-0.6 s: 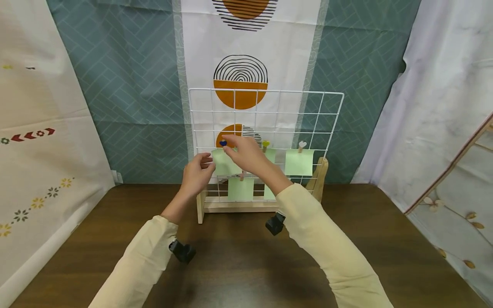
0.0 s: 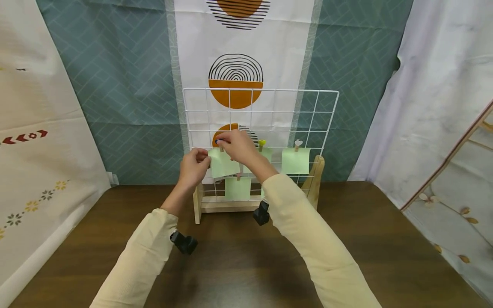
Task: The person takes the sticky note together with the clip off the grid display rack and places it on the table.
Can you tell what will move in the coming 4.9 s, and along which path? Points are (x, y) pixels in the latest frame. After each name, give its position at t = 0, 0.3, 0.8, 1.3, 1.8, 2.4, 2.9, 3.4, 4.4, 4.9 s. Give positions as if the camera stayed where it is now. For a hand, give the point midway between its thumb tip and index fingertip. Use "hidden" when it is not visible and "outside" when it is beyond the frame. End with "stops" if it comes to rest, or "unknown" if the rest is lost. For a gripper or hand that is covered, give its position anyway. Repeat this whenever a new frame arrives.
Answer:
light green sticky note: (223, 163) (225, 163) (224, 163) (224, 162) (222, 163) (217, 176) (207, 187) (196, 199) (173, 234) (173, 236)
wooden clip with blue heart: (220, 145) (219, 144) (219, 144) (221, 140) (226, 136) (243, 152) (262, 166) (289, 183) (327, 213) (327, 219)
left hand: (206, 156) (208, 153) (207, 152) (206, 152) (205, 153) (200, 167) (190, 178) (179, 189) (161, 223) (161, 227)
right hand: (214, 141) (213, 143) (214, 143) (215, 138) (221, 136) (238, 152) (259, 166) (286, 182) (324, 211) (325, 218)

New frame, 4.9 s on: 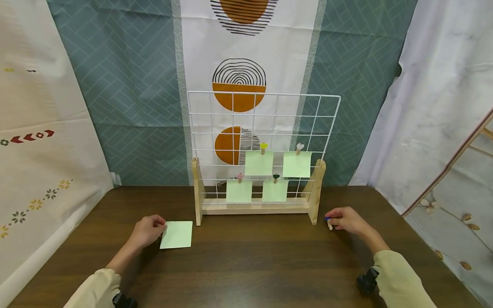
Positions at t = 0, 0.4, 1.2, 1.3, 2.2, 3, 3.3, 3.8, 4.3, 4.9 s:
left hand: (162, 228) (161, 227) (162, 222) (164, 222) (205, 210) (233, 178) (238, 168) (243, 161) stops
right hand: (326, 221) (325, 222) (329, 211) (328, 208) (304, 184) (279, 159) (270, 149) (262, 143) (260, 143) (257, 146)

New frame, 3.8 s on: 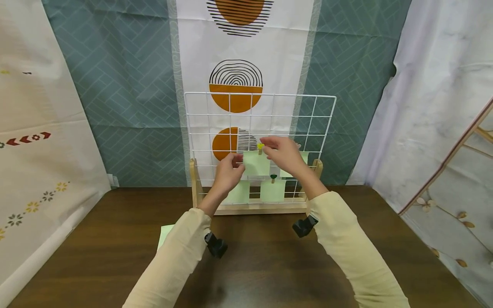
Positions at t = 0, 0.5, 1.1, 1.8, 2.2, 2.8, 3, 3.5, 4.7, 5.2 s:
light green sticky note: (257, 163) (257, 163) (256, 164) (256, 164) (256, 163) (257, 165) (257, 168) (252, 173) (225, 219) (214, 230)
wooden clip with yellow heart: (260, 148) (260, 148) (259, 149) (259, 148) (261, 143) (264, 144) (265, 145) (266, 150) (296, 192) (318, 206)
left hand: (241, 161) (241, 160) (242, 160) (242, 159) (242, 160) (242, 163) (242, 165) (235, 174) (210, 218) (200, 229)
right hand: (259, 144) (257, 143) (254, 146) (255, 148) (256, 143) (259, 143) (259, 143) (261, 149) (293, 191) (315, 204)

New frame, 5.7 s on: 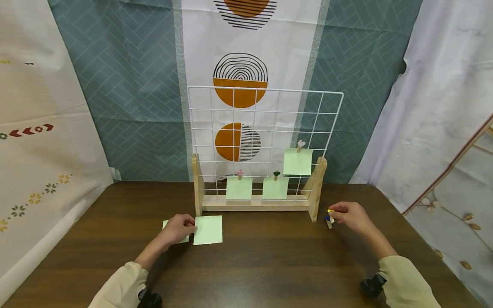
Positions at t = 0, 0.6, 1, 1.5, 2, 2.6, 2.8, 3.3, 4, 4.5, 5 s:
left hand: (194, 228) (189, 229) (189, 228) (188, 229) (185, 228) (192, 220) (199, 215) (226, 197) (260, 175) (273, 163) (282, 159)
right hand: (327, 213) (333, 218) (334, 219) (333, 220) (334, 218) (336, 205) (336, 197) (333, 172) (312, 152) (303, 141) (300, 139)

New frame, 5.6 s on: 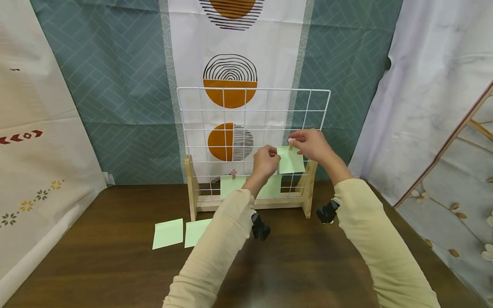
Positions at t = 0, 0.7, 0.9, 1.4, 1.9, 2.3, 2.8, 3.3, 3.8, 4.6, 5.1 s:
light green sticky note: (290, 160) (290, 160) (290, 160) (291, 160) (288, 164) (282, 171) (267, 184) (249, 205) (236, 217) (227, 224) (224, 227)
wooden clip with white heart: (291, 143) (292, 143) (291, 143) (290, 138) (289, 139) (288, 140) (293, 152) (299, 166) (312, 176) (334, 198) (336, 210)
left hand: (275, 155) (275, 154) (275, 154) (275, 154) (273, 158) (266, 166) (251, 178) (234, 199) (221, 212) (213, 219) (210, 221)
right hand: (287, 140) (288, 140) (288, 140) (287, 136) (285, 137) (285, 138) (291, 150) (297, 163) (311, 173) (333, 197) (335, 208)

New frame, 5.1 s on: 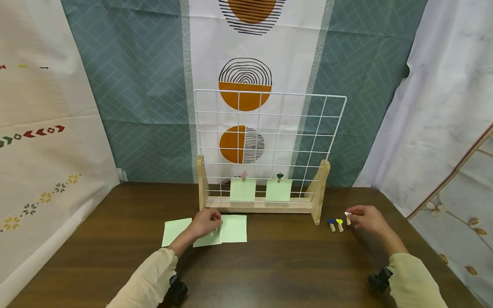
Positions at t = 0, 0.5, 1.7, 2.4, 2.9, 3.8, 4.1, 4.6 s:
left hand: (219, 222) (221, 224) (220, 223) (214, 217) (218, 205) (228, 192) stops
right hand: (346, 215) (347, 220) (347, 221) (332, 208) (301, 203) (252, 179) (245, 174) (240, 171)

